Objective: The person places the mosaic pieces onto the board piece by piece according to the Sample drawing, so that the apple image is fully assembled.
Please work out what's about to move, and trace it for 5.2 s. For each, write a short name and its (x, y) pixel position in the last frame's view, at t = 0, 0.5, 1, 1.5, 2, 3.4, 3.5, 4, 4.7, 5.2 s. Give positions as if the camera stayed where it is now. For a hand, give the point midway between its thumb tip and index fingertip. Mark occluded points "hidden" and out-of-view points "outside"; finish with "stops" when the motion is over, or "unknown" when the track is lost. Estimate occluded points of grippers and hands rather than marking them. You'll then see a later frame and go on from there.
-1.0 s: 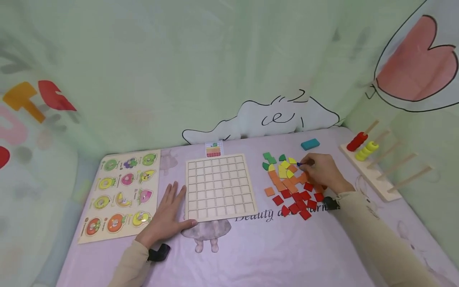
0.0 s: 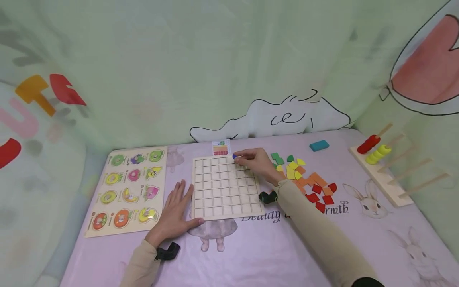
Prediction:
blue quarter-circle tile: (235, 156) (216, 165) (213, 169) stops
green quarter-circle tile: (290, 159) (290, 159) (290, 159) (290, 159) (290, 159) (290, 149) (290, 145) (258, 143) (223, 160) (224, 160)
right hand: (246, 158) (227, 166) (225, 171) (225, 170) (255, 157) (300, 150) (299, 146) (268, 144) (233, 160) (235, 159)

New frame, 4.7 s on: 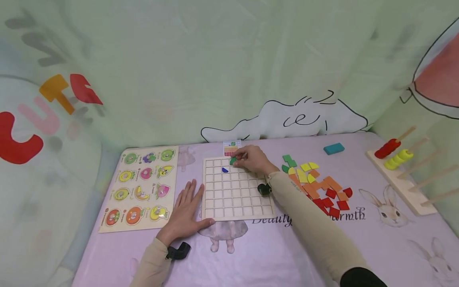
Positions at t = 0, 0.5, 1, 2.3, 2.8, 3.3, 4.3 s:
green square tile: (287, 158) (287, 158) (287, 158) (286, 157) (276, 145) (247, 154) (241, 161)
right hand: (243, 161) (246, 161) (248, 160) (297, 158) (284, 146) (258, 155) (254, 160)

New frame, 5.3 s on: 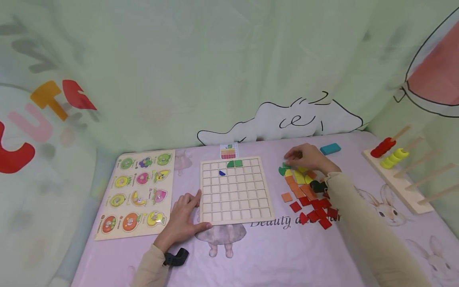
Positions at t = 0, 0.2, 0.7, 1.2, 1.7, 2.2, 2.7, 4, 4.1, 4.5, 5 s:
green quarter-circle tile: (282, 171) (282, 171) (282, 171) (278, 171) (276, 171) (272, 168) (265, 165) (240, 170) stops
right hand: (295, 161) (296, 165) (294, 164) (288, 171) (285, 172) (282, 168) (275, 162) (253, 168) stops

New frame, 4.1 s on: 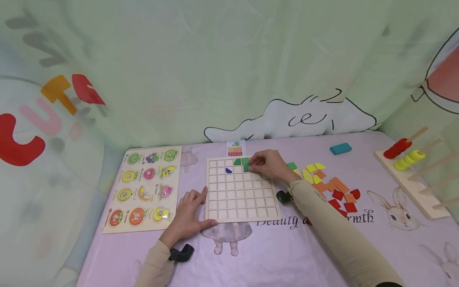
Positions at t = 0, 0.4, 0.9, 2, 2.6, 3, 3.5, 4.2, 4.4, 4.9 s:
green square tile: (292, 166) (292, 166) (292, 166) hidden (284, 159) (272, 153) (240, 165) (237, 169) stops
right hand: (260, 166) (260, 167) (261, 165) (299, 167) (295, 157) (282, 154) (252, 167) (250, 169) (250, 169) (294, 161)

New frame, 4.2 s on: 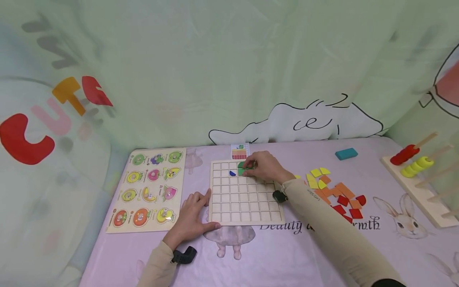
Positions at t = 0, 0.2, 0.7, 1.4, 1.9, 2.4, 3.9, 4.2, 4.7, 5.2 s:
yellow mosaic tile: (298, 177) (298, 177) (298, 177) (291, 178) (288, 169) (272, 158) (216, 180) stops
right hand: (254, 172) (254, 172) (298, 165) (302, 180) (295, 171) (281, 160) (228, 180) (228, 180) (273, 168) (324, 173)

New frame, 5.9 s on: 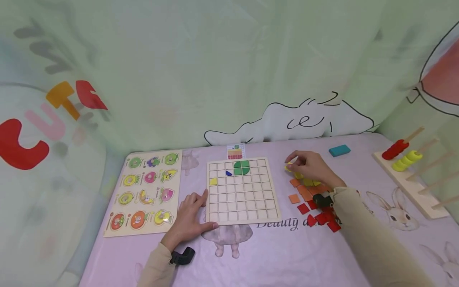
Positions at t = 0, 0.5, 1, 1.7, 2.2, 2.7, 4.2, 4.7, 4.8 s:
yellow mosaic tile: (288, 167) (235, 173) (221, 180) stops
yellow mosaic tile: (298, 175) (298, 175) (298, 175) (298, 175) (298, 175) (299, 175) (232, 179) stops
right hand: (297, 164) (248, 174) (233, 181) (244, 175) (303, 173) (307, 174) (241, 182) stops

